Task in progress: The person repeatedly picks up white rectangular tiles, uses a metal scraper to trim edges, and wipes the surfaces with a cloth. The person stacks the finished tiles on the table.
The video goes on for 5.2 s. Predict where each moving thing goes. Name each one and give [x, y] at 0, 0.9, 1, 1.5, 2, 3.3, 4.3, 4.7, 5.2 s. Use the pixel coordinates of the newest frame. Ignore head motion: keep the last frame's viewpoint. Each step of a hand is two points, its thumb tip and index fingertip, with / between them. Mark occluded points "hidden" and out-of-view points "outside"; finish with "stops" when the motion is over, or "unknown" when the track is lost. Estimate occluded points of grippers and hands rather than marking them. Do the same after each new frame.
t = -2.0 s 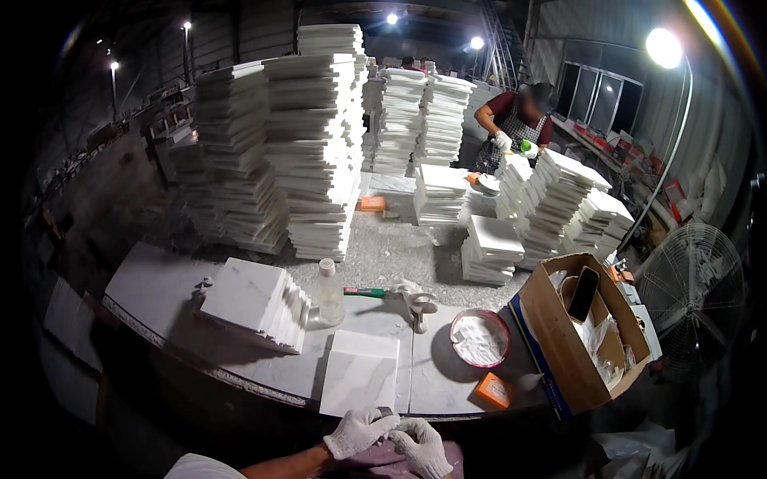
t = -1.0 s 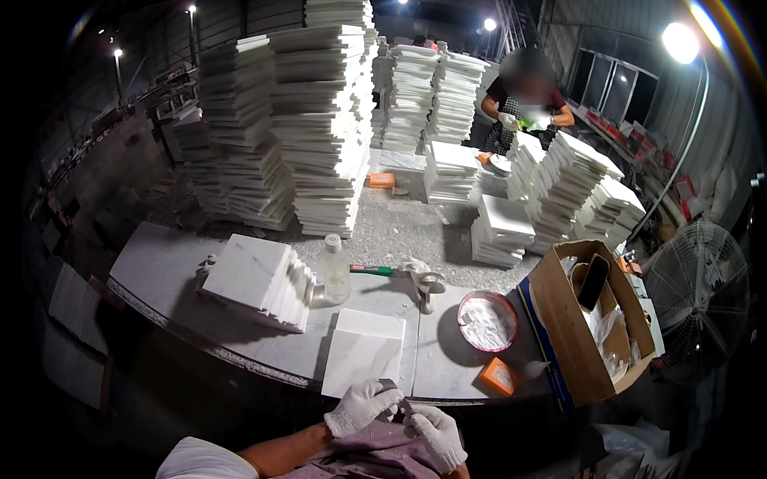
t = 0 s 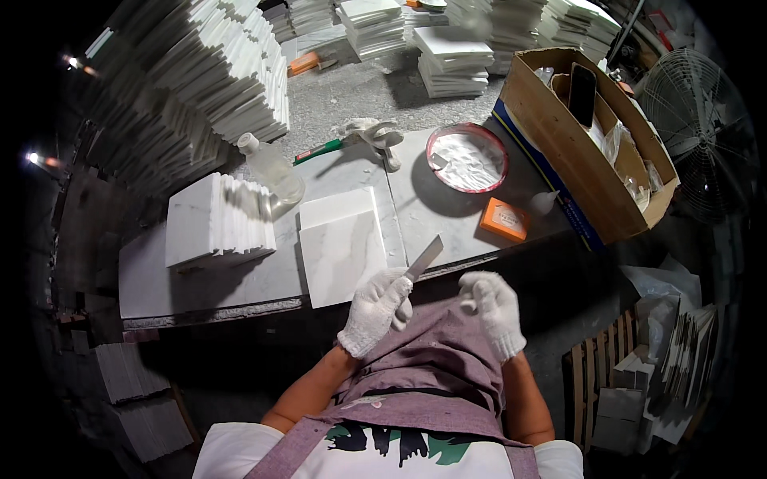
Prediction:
long metal scraper blade: [424, 259] [440, 291] [457, 270] [464, 249] [457, 243] stops
short dark metal scraper blade: [439, 162] [456, 161] [496, 204] [464, 244] [449, 250] [447, 244] [441, 246] [466, 236] [474, 237]
left hand: [407, 281]/[414, 280] [431, 304]/[438, 298] [438, 291]/[445, 288] [443, 261]/[447, 261] [446, 267]/[446, 267] [442, 259]/[446, 265] [446, 255]/[447, 264] [447, 254]/[449, 264] [440, 258]/[439, 251]
right hand: [476, 280]/[463, 279] [482, 163]/[486, 152] [504, 204]/[507, 197] [475, 265]/[482, 248] [458, 274]/[456, 253] [457, 264]/[453, 246] [457, 267]/[455, 247] [472, 257]/[472, 239] [480, 261]/[484, 241]

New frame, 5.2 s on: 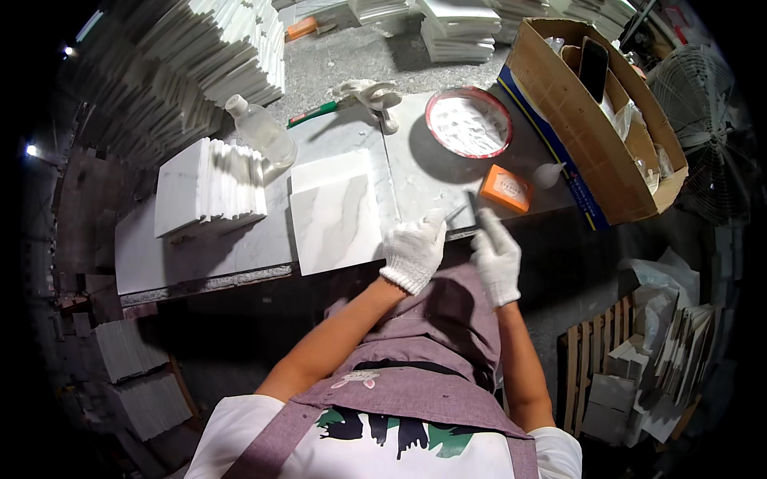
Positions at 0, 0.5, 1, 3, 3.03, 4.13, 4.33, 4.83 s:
long metal scraper blade: [455, 213] [459, 214] [445, 214] [484, 144] stops
short dark metal scraper blade: [473, 206] [474, 208] [463, 215] [435, 127] stops
white marble tile with gray veins: [338, 224] [338, 224] [338, 224] [338, 224] [338, 224] [335, 226] [337, 224] [339, 206]
left hand: [436, 226]/[436, 218] [439, 231]/[440, 228] [434, 220]/[437, 211] [417, 308]/[410, 305] [417, 305]/[410, 300] [343, 277]/[316, 247] [342, 275]/[319, 248] [338, 254]/[323, 239]
right hand: [479, 232]/[483, 211] [478, 235]/[476, 216] [474, 240]/[475, 222] [498, 147]/[497, 139] [496, 147]/[495, 139] [387, 266]/[382, 267] [387, 263]/[384, 267] [400, 253]/[399, 247]

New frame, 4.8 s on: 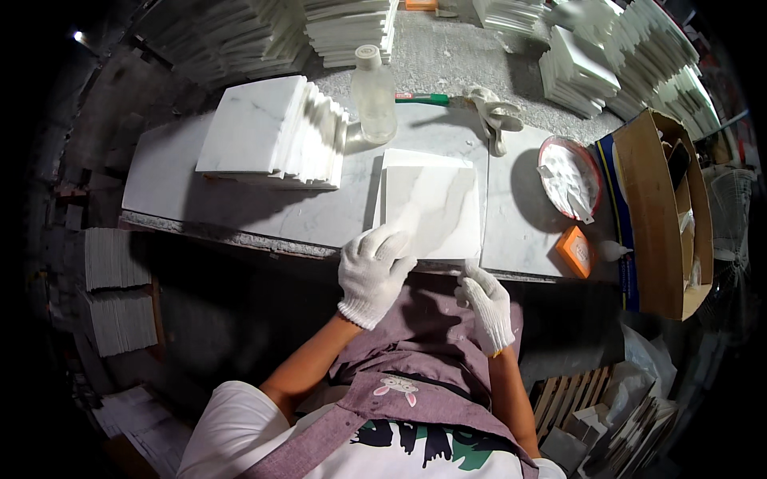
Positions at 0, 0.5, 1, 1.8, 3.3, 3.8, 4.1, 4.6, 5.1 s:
clear plastic bottle: [374, 99] [374, 99] [385, 100] [392, 212] [430, 192] [437, 238] [418, 218] [367, 75] [371, 90]
white cloth rag: [494, 115] [494, 115] [486, 100] [469, 367] [466, 372] [466, 372] [467, 375] [471, 378] [484, 321]
left hand: [409, 258]/[401, 239] [386, 149]/[345, 118] [408, 121]/[361, 89] [372, 231]/[380, 178] [398, 202]/[420, 163] [400, 242]/[434, 206] [392, 244]/[398, 189] [394, 102]/[357, 72] [395, 108]/[353, 80]
right hand: [468, 277]/[464, 269] [496, 150]/[502, 133] [477, 92]/[478, 86] [481, 342]/[481, 333] [473, 352]/[467, 340] [472, 352]/[467, 340] [474, 355]/[467, 342] [473, 366]/[470, 355] [513, 309]/[520, 294]

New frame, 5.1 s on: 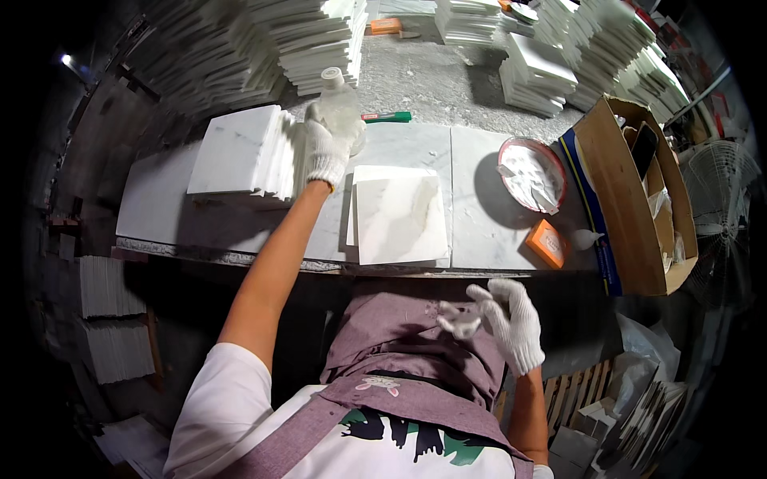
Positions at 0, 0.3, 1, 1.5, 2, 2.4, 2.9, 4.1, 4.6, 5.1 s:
white cloth rag: [463, 320] [468, 259] [440, 263] [448, 232] [458, 255] [445, 276] [443, 268] [437, 228] [447, 293] [438, 268]
left hand: [364, 128]/[324, 105] [382, 218]/[375, 193] [406, 274]/[408, 224] [408, 273]/[412, 225] [411, 270]/[411, 226] [409, 271]/[410, 228] [409, 270]/[409, 228] [396, 254]/[405, 230] [408, 272]/[407, 231] [406, 271]/[405, 232]
right hand: [488, 304]/[493, 289] [485, 237]/[486, 231] [449, 237]/[439, 217] [451, 214]/[446, 207] [465, 231]/[455, 219] [460, 272]/[451, 258] [454, 266]/[446, 254] [454, 209]/[443, 197] [450, 282]/[442, 270] [450, 262]/[440, 248]

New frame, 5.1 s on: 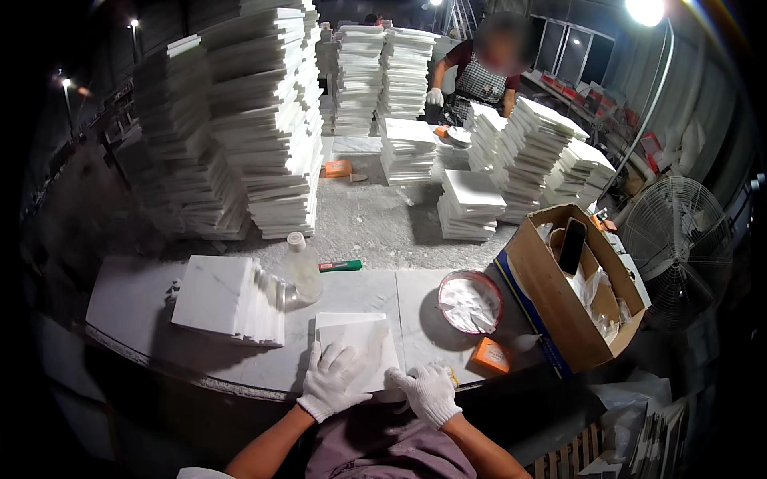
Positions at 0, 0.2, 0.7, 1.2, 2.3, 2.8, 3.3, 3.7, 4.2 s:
white marble tile with gray veins: [357, 354] [356, 355] [354, 355] [353, 352] [334, 342] [353, 366] [359, 372] stops
white cloth rag: [397, 392] [396, 396] [396, 396] [398, 401] [346, 403] [412, 399] [407, 384] [406, 389] [406, 390]
left hand: [369, 397]/[364, 365] [368, 397]/[363, 365] [361, 395]/[358, 363] [359, 393]/[354, 361] [323, 353]/[307, 328] [343, 376]/[335, 351] [381, 371]/[375, 348] stops
right hand: [406, 386]/[396, 375] [406, 391]/[395, 381] [405, 387]/[395, 378] [401, 400]/[399, 386] [371, 386]/[366, 373] [436, 389]/[438, 372] [414, 355]/[407, 343] [411, 362]/[401, 348] [413, 360]/[404, 349]

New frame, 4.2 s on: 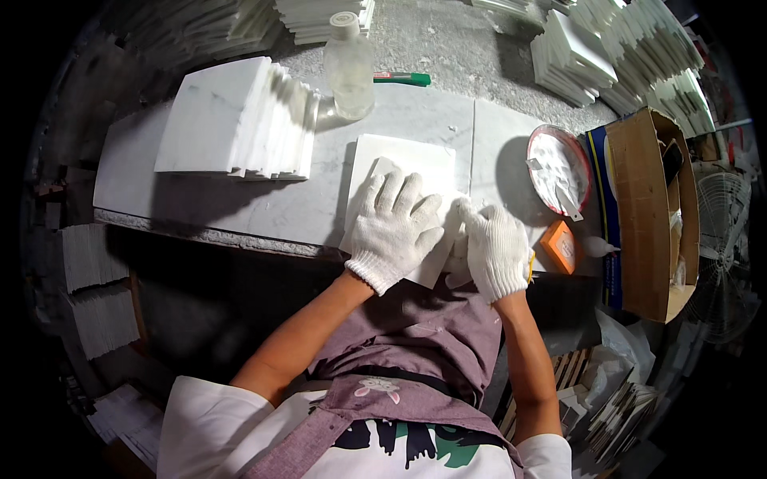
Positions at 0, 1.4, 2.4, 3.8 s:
white cloth rag: [458, 261] [459, 256] [445, 306] [436, 324]
left hand: [436, 230]/[435, 200] [435, 229]/[435, 199] [432, 228]/[432, 197] [365, 76]/[328, 55]
right hand: [476, 223]/[468, 205] [477, 218]/[466, 200] [472, 290]/[469, 275] [458, 319]/[457, 300]

